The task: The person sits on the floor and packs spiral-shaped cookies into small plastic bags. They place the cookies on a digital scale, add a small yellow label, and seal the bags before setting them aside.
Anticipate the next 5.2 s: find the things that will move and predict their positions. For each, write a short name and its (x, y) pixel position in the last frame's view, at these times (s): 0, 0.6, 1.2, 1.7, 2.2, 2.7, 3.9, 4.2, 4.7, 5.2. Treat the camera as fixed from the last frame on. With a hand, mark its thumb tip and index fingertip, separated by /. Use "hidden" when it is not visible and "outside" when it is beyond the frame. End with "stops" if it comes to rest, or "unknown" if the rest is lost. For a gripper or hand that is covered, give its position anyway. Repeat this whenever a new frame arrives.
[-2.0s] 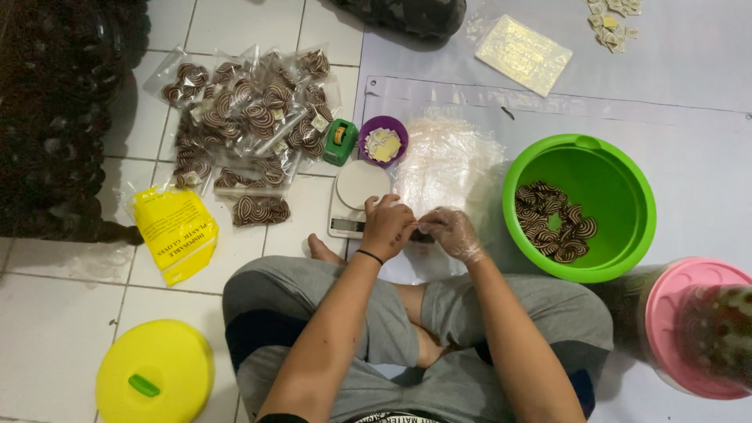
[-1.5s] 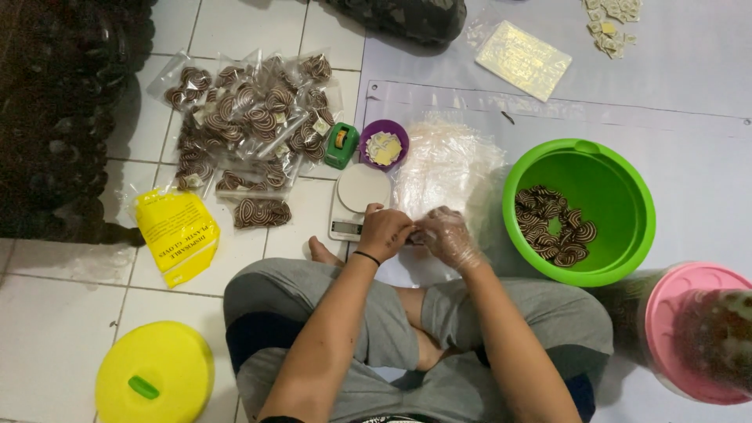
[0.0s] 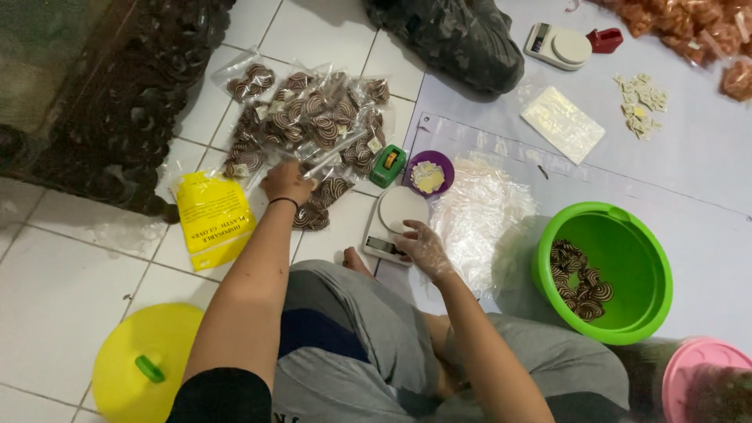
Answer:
clear plastic cookie bag: hidden hidden hidden hidden hidden (471, 249) (478, 276) (471, 272) (471, 277) (471, 266)
left hand: (308, 178)/(300, 181) (417, 211)/(410, 208) (402, 197)/(393, 178) (401, 196)/(397, 177) (403, 201)/(398, 185) (438, 216)/(436, 214) (498, 262)/(471, 262) (475, 255)/(478, 263) (481, 259)/(481, 262) (460, 238)/(457, 252)
right hand: (392, 240)/(404, 222) (429, 241)/(434, 230) (432, 216)/(430, 194) (432, 214)/(437, 205) (450, 267)/(477, 218) (481, 232)/(482, 227) (485, 258)/(494, 269) (470, 267)/(469, 262) (468, 270)/(472, 270) (500, 256)/(478, 255)

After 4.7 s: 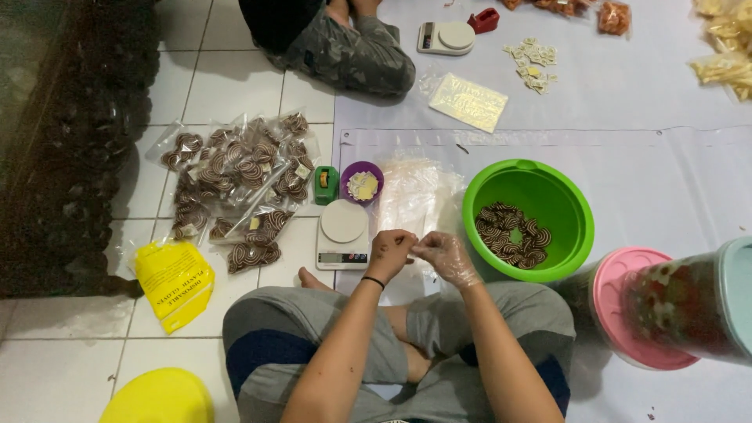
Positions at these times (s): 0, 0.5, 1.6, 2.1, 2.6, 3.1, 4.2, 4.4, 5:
clear plastic cookie bag: (414, 256) (409, 246) (410, 258) (411, 261) (402, 256) (413, 248) (409, 262) (414, 260) (429, 264)
left hand: (415, 237)/(418, 240) (386, 224)/(384, 236) (412, 240)/(412, 244) (410, 241)/(413, 250) (378, 225)/(380, 244) (373, 228)/(380, 239) (409, 239)/(408, 247) (409, 241)/(404, 251) (416, 247)/(418, 246)
right hand: (409, 251)/(415, 250) (432, 230)/(421, 236) (407, 253)/(413, 239) (407, 248)/(411, 247) (415, 253)/(412, 251) (452, 228)/(451, 226) (400, 256)/(409, 242) (418, 248)/(420, 247) (438, 257)/(439, 254)

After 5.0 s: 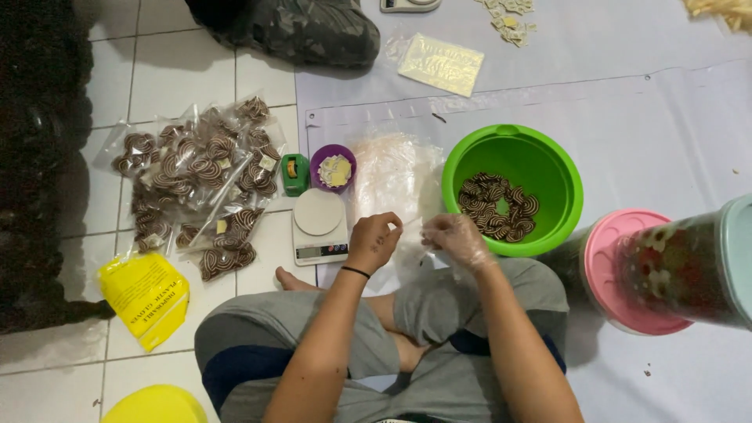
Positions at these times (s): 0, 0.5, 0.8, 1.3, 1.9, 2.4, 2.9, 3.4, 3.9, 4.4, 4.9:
clear plastic cookie bag: (411, 244) (414, 236) (416, 236) (417, 236) (413, 235) (415, 234) (414, 235) (403, 233) stops
handful of spiral cookies: hidden hidden hidden hidden hidden (485, 214) (435, 217) (412, 217) (403, 209) (391, 213) (396, 216)
left hand: (396, 229)/(398, 227) (401, 223)/(405, 222) (407, 224)/(405, 214) (413, 223)/(407, 214) (412, 213)/(409, 209) (413, 216)/(413, 206) (410, 209)/(413, 202) (393, 193)/(399, 187) (388, 190)/(395, 185) (376, 184)/(382, 179) (384, 187)/(388, 183)
right hand: (421, 237)/(421, 233) (448, 217)/(481, 191) (460, 223)/(468, 206) (461, 223)/(466, 216) (460, 225)/(460, 217) (478, 207)/(478, 196) (424, 224)/(421, 216) (403, 233)/(407, 201) (400, 225)/(396, 194) (395, 214)/(397, 207) (397, 232)/(394, 227)

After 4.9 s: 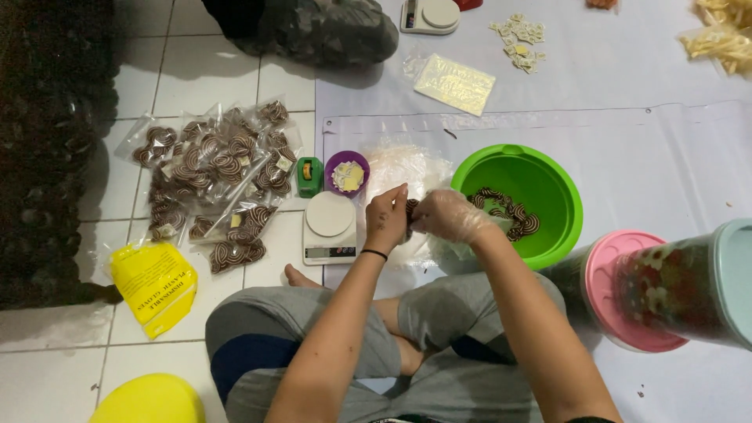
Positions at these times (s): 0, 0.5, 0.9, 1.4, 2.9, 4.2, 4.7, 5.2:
clear plastic cookie bag: (411, 231) (402, 224) (405, 228) (406, 229) (404, 223) (410, 229) (403, 219) (376, 205)
handful of spiral cookies: (412, 215) (400, 225) (405, 229) (406, 232) hidden hidden hidden hidden
handful of spiral cookies: hidden hidden (468, 213) (488, 192) hidden hidden hidden hidden
handful of spiral cookies: hidden hidden hidden hidden (474, 206) (442, 203) hidden hidden
left hand: (402, 187)/(405, 185) (392, 186)/(396, 183) (397, 189)/(400, 188) (402, 189)/(406, 189) (401, 186)/(405, 183) (403, 188)/(407, 185) (391, 186)/(396, 183) (364, 199)/(361, 190)
right hand: (413, 230)/(410, 226) (483, 224)/(499, 209) (466, 231)/(467, 209) (480, 192)/(483, 188) (464, 221)/(465, 216) (442, 210)/(430, 200) (438, 243)/(469, 189) (403, 178)/(395, 184)

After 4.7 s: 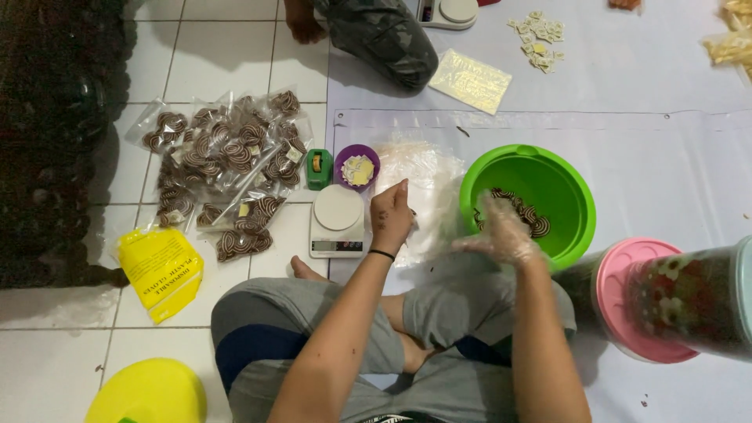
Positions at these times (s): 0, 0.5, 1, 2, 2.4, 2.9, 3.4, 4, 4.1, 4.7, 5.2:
clear plastic cookie bag: (412, 221) (387, 206) (366, 206) (338, 202) (339, 201) (341, 201) (315, 179) (304, 185) stops
left hand: (402, 187)/(408, 183) (375, 199)/(371, 189) (353, 199)/(341, 179) (306, 186)/(301, 186) (308, 186)/(304, 185) (314, 191)/(306, 192) (295, 160)/(316, 172) (274, 169)/(295, 168) (275, 172)/(295, 170) (279, 175)/(297, 169) (281, 170)/(300, 165)
right hand: (447, 247)/(482, 193) (417, 181)/(408, 186) (381, 191)/(384, 186) (357, 178)/(368, 172) (356, 175)/(369, 171) (355, 173)/(364, 170) (336, 155)/(339, 152) (371, 164)/(378, 172) (357, 181)/(361, 180) (371, 182)/(380, 168) (387, 163)/(396, 159)

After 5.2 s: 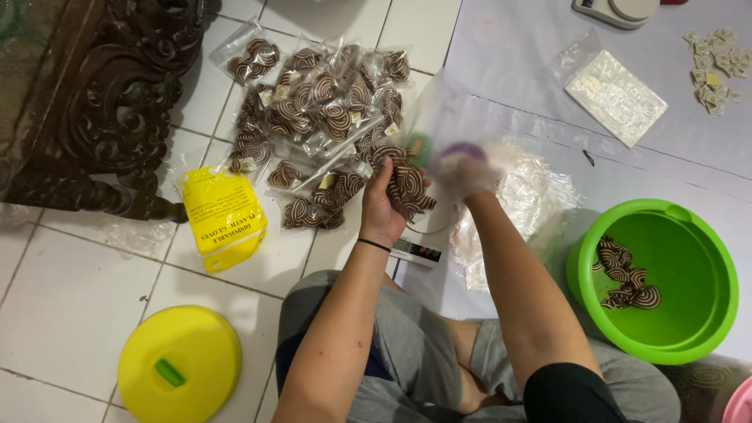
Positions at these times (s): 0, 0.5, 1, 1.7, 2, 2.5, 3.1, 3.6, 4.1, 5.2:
clear plastic cookie bag: (409, 180) (410, 182) (411, 182) (414, 185) (418, 186) (422, 204) (438, 249) (433, 250) (427, 239) (481, 272)
small yellow label: hidden hidden hidden hidden hidden (545, 187) (454, 245) (445, 244) (428, 233) hidden
left hand: (388, 155)/(406, 152) (391, 156)/(411, 153) (391, 155)/(409, 153) (391, 161)/(412, 161) (387, 158)/(413, 157) (395, 174)/(421, 175) (420, 212)/(434, 213) (428, 212)/(426, 217) (408, 210)/(430, 216) (473, 243)/(486, 250)
right hand: (475, 160)/(488, 159) (453, 173)/(456, 176) (464, 163)/(473, 166) (461, 162)/(476, 156) (503, 170)/(498, 160) (532, 184)/(548, 172) (455, 246)/(458, 244) (445, 245)/(454, 244) (491, 255)/(482, 240) (518, 268)/(523, 235)

